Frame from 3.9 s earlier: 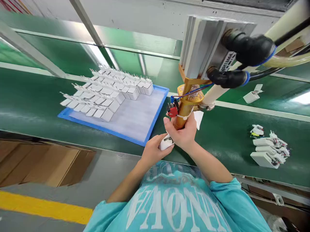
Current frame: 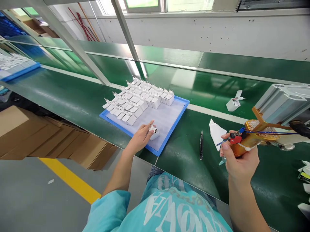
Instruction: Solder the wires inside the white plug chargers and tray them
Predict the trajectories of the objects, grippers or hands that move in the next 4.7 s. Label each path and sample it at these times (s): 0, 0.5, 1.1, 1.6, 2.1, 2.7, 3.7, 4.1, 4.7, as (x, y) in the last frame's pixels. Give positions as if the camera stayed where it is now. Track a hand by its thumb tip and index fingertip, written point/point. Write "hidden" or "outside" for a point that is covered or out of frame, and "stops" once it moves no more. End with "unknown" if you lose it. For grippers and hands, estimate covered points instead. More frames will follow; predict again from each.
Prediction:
orange pneumatic dispenser gun: (251, 139) (251, 137) (251, 135) (268, 137) (258, 138) (261, 137) (212, 125) (214, 126) (212, 128)
white plug charger: (154, 132) (154, 132) (150, 124) (153, 114) (151, 117) stops
white plug charger: (233, 104) (233, 104) (233, 104) (233, 104) (214, 95) (197, 150) (181, 159) stops
left hand: (153, 131)/(156, 125) (158, 132)/(155, 127) (149, 119)/(149, 117) (166, 109)/(158, 95) (209, 101)/(211, 86) (188, 156)/(198, 141) (186, 161)/(185, 152) (187, 162)/(186, 155) (189, 161)/(188, 154)

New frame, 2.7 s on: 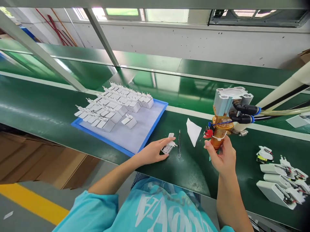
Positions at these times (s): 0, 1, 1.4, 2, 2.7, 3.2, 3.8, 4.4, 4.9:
orange pneumatic dispenser gun: (220, 129) (175, 122) (177, 122) (174, 124) (173, 122) (176, 120) (210, 114) (208, 107) (208, 108)
white plug charger: (168, 147) (155, 158) (156, 157) (158, 157) (160, 156) (160, 150) (135, 150) (139, 143) (129, 132)
left hand: (167, 155)/(175, 139) (165, 159)/(164, 151) (165, 161)/(164, 154) (168, 160)/(167, 153) (173, 159)/(169, 151) (169, 154)/(166, 149) (148, 150)/(148, 144) (151, 149)/(148, 138) (140, 133)/(138, 130)
right hand: (206, 143)/(211, 141) (148, 136)/(162, 135) (156, 136)/(162, 133) (147, 139)/(160, 135) (148, 136)/(156, 133) (154, 137)/(162, 131) (187, 126)/(193, 125) (190, 120)/(193, 124) (190, 119)/(194, 125)

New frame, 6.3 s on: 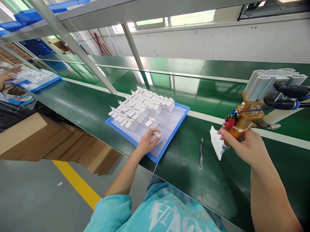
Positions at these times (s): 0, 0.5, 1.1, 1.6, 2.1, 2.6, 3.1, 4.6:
orange pneumatic dispenser gun: (246, 119) (244, 118) (239, 116) (239, 116) (241, 116) (240, 115) (238, 118) (245, 115)
white plug charger: (152, 124) (152, 124) (151, 122) (153, 126) (153, 129) (163, 113) (162, 109) hidden
white plug charger: (156, 138) (157, 137) (157, 125) (160, 130) (164, 130) (167, 116) (167, 112) hidden
white plug charger: (225, 111) (225, 111) (225, 111) (225, 111) (225, 111) (225, 111) (225, 111) (205, 162)
left hand: (160, 137)/(158, 133) (162, 139)/(158, 137) (160, 127)/(157, 119) (158, 124)/(155, 113) (151, 118)/(163, 115) (168, 113)/(164, 103) (168, 114)/(166, 101) (189, 161)/(196, 147)
right hand: (220, 131)/(222, 137) (219, 131)/(220, 134) (218, 130)/(219, 133) (218, 131)/(218, 133) (219, 130)/(219, 133) (219, 130)/(220, 133) (220, 129)/(220, 132) (222, 129)/(220, 130)

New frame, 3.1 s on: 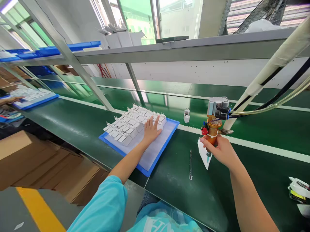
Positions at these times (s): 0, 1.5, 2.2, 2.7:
orange pneumatic dispenser gun: (214, 128) (216, 126) (190, 133) (181, 136)
white plug charger: (186, 117) (182, 160) (168, 166) (163, 169)
left hand: (160, 128)/(158, 116) (179, 172)/(184, 156) (175, 173)/(176, 160) (173, 176)/(172, 168)
right hand: (201, 138)/(203, 142) (201, 138)/(202, 139) (167, 145)/(175, 146) (163, 145)/(173, 154)

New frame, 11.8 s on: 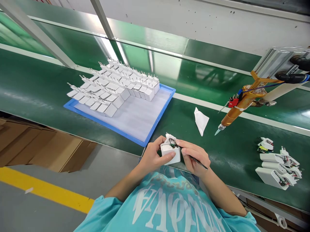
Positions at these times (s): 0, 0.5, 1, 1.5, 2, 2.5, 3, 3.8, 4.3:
white plug charger: (170, 152) (171, 144) (171, 141) (170, 142) (171, 142) (155, 129) (132, 97) hidden hidden
white plug charger: (279, 109) (279, 109) (279, 109) (279, 109) (279, 109) (279, 109) (279, 109) (279, 109) (190, 73)
black tweezers: (195, 160) (215, 154) (188, 144) (183, 147) (183, 143) (180, 138) (184, 137) (183, 133) (183, 133)
left hand: (174, 152)/(169, 148) (174, 147)/(172, 138) (178, 145)/(169, 132) (178, 143)/(170, 132) (176, 141)/(172, 136) (156, 125)/(146, 127) (135, 99)/(131, 100) (132, 94)/(128, 98) (130, 92)/(128, 94)
right hand: (184, 154)/(181, 151) (202, 149)/(199, 148) (178, 141)/(178, 137) (176, 143)/(175, 138) (175, 140)/(173, 133) (174, 137)/(173, 133) (182, 136)/(180, 134) (190, 99)/(201, 89) (185, 83)/(189, 81)

